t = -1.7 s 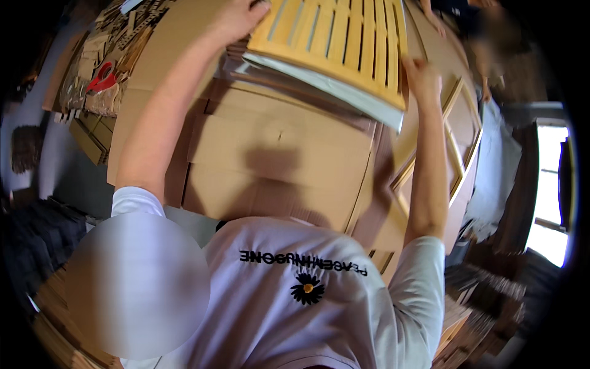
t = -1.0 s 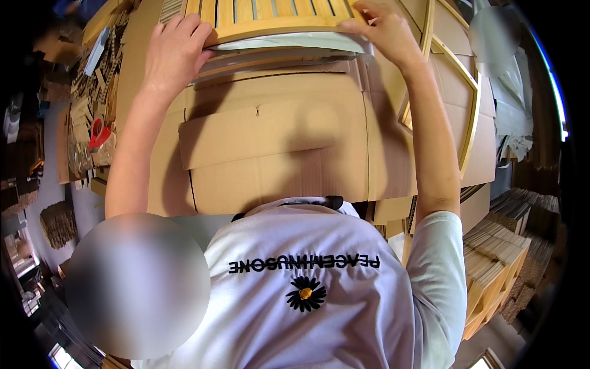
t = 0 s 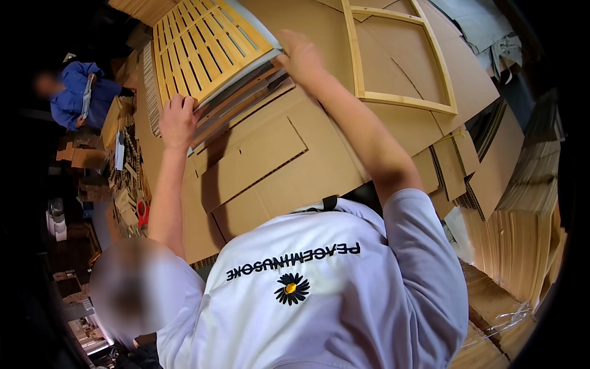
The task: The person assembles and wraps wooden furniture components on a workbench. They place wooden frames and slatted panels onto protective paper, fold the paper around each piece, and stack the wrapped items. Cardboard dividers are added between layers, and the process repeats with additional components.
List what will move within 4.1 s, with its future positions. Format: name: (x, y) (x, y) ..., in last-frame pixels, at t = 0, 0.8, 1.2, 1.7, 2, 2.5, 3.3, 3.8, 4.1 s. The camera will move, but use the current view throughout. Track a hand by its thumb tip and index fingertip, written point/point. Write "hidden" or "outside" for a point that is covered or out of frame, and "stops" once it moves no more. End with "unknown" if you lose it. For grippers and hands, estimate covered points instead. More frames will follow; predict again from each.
slatted wooden panel: (205, 48) (206, 60) (207, 65) (209, 69) (208, 68) (205, 69) (202, 73) (199, 66) (239, 84)
white wrapping paper sheet: hidden (253, 0) (253, 0) (253, 0) (253, 0) (253, 0) (253, 0) (253, 0) outside
flat cardboard end pad: (254, 161) (223, 123) (224, 126) (231, 115) (230, 115) (229, 116) (237, 112) (232, 114) (234, 119)
left hand: (201, 106)/(191, 105) (208, 102)/(197, 95) (209, 106)/(196, 96) (216, 111)/(200, 95) (216, 112)/(200, 100) (212, 112)/(203, 102) (217, 110)/(206, 101) (204, 102)/(189, 83) (164, 33)/(166, 0)
right hand: (279, 59)/(285, 37) (267, 105)/(247, 86) (259, 97)/(256, 87) (263, 91)/(262, 86) (244, 110)/(250, 101) (240, 106)/(252, 100) (247, 82)/(256, 100) (244, 91)/(258, 106) (257, 87)/(273, 103)

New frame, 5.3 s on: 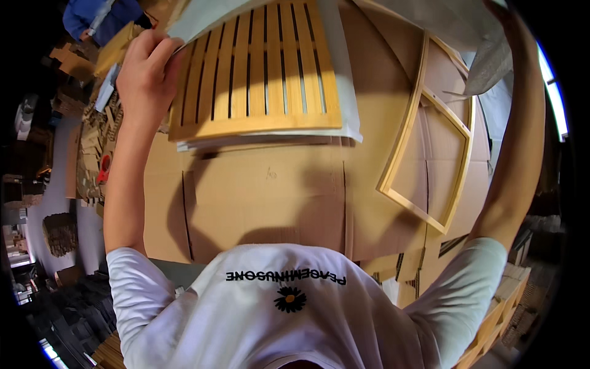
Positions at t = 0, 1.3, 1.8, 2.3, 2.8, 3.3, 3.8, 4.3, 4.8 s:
rectangular wooden frame: (435, 134) (411, 193) (436, 270) (429, 37) (297, 3) (321, 1) (282, 17) (256, 33) (249, 54)
white wrapping paper sheet: (396, 11) (366, 53) (337, 63) (287, 32) stops
long honeycomb cardboard block: (173, 66) (173, 66) (173, 66) (173, 66) (164, 92) (177, 53) (185, 47) (187, 54) (188, 64)
left hand: (177, 49)/(178, 43) (225, 106)/(230, 103) (231, 116)/(232, 115) (233, 135)/(223, 128) (193, 111)/(166, 106) (160, 84)/(176, 82) (171, 82)/(184, 73) (171, 77)/(180, 67) (188, 79)/(180, 72)
right hand: outside (419, 259)/(419, 264) (384, 328)/(376, 332) (441, 203)/(440, 194) (364, 82)/(368, 86) (393, 89)/(396, 88) (354, 70)/(357, 72) (326, 63)/(336, 46) (240, 131)/(237, 111)

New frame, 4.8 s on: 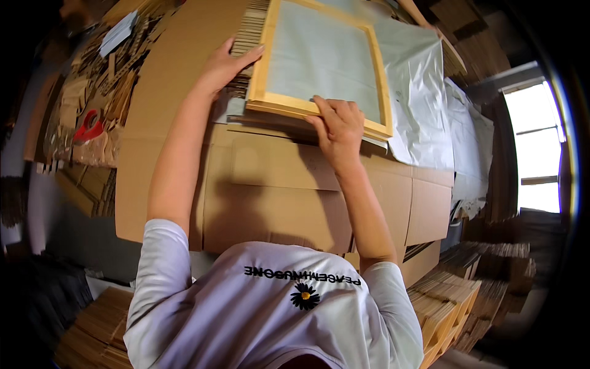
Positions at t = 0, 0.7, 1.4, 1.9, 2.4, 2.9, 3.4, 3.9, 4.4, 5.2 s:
rectangular wooden frame: (323, 55) (307, 109) stops
white wrapping paper sheet: (369, 74) (303, 16) (292, 54) (237, 32) (223, 17) (222, 13) (225, 18) (228, 19) (235, 17) (235, 15)
long honeycomb cardboard block: (249, 37) (232, 88) hidden hidden hidden hidden hidden hidden hidden hidden
solid wooden board: hidden hidden outside outside (328, 50) (330, 54) (318, 59) (315, 60) (338, 58) (327, 53)
left hand: (262, 52)/(236, 41) (245, 63)/(234, 50) (183, 74)/(186, 74) (183, 75)/(188, 74) (181, 74)/(192, 67) (180, 70)/(196, 61) (155, 71)/(167, 57) (151, 63)/(160, 53) (138, 45)/(151, 33) (137, 7)/(134, 7)
right hand: (309, 119)/(317, 101) (370, 120)/(380, 108) (370, 139)/(379, 125) (378, 111)/(389, 98) (276, 44)/(280, 22) (273, 56)/(282, 30) (301, 37)/(309, 22) (301, 36)/(307, 24) (375, 92)/(384, 75) (369, 92)/(375, 82)

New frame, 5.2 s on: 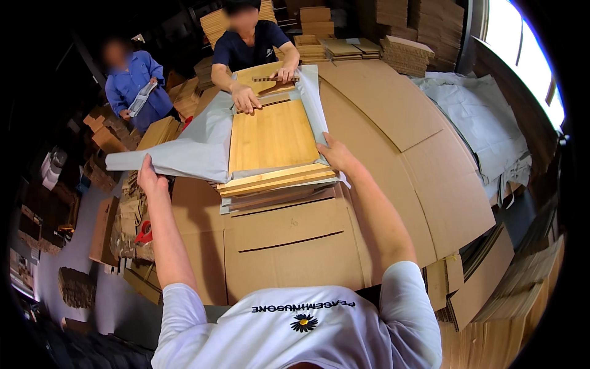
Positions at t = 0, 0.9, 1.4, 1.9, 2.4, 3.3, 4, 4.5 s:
left hand: (148, 154)/(147, 153) (142, 157)/(145, 154) stops
right hand: (318, 145)/(327, 133) (273, 158)/(274, 141) (275, 160)/(276, 142) (274, 160)/(277, 145) (266, 119)/(268, 106) (259, 115)/(265, 97) (255, 113)/(266, 99) (254, 112)/(268, 98)

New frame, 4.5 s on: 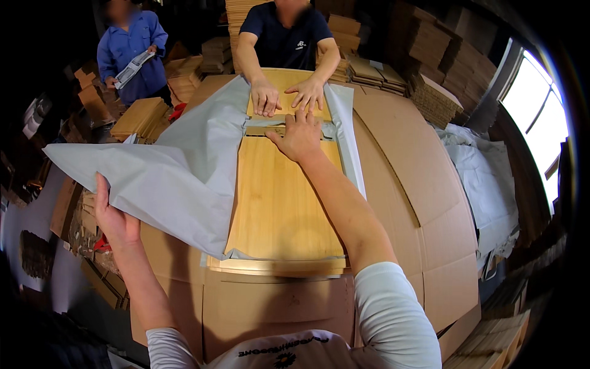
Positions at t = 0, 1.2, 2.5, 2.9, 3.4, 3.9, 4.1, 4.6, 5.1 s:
white wrapping paper sheet: (184, 175) (182, 173) (182, 177) (184, 119) (286, 93) (329, 147) (322, 154) (311, 160) (300, 162)
flat cardboard end pad: (279, 301) (279, 301) (279, 301) (279, 301) (279, 301) (279, 301) (279, 301) (279, 301) (300, 295)
left hand: (98, 174)/(108, 159) (98, 175)/(112, 159) (99, 176)/(110, 161) (161, 133)/(174, 126) (338, 217)/(325, 168) (243, 233)/(251, 228) (249, 251)/(255, 244) (258, 262)/(270, 253) (273, 315)/(276, 285)
right hand: (271, 134)/(293, 118) (273, 135)/(278, 129) (275, 131)/(288, 122) (288, 58)/(297, 53) (398, 90)/(396, 84) (424, 230)/(421, 226) (411, 242)/(409, 239) (391, 256)/(403, 247) (337, 310)/(352, 295)

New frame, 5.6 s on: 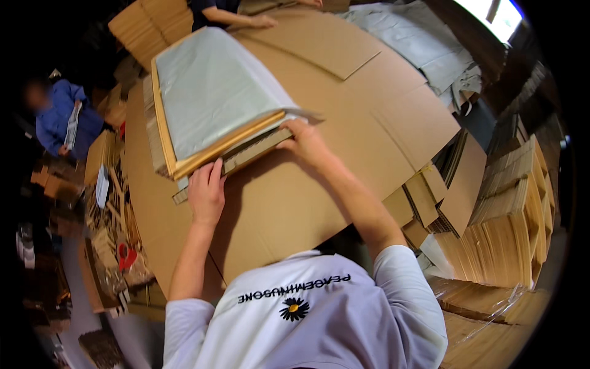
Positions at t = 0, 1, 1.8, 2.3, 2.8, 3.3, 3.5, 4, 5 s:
flat cardboard end pad: (247, 155) (238, 191) (238, 191) (238, 191) (238, 191) (238, 191) hidden hidden hidden
white wrapping paper sheet: (415, 37) (415, 37) (373, 14) (368, 33) (351, 61) hidden hidden hidden hidden
left hand: (225, 177)/(223, 162) (308, 179)/(309, 168) (358, 144)/(355, 128) (363, 135)/(358, 122) (319, 219)/(319, 213) (181, 340)/(182, 336) outside/(162, 366) outside unknown
right hand: (279, 146)/(284, 129) (426, 95)/(427, 97) (388, 47)/(388, 43) (355, 97)/(354, 93) (352, 134)/(349, 122) (184, 327)/(181, 327) (166, 356)/(164, 357) outside unknown

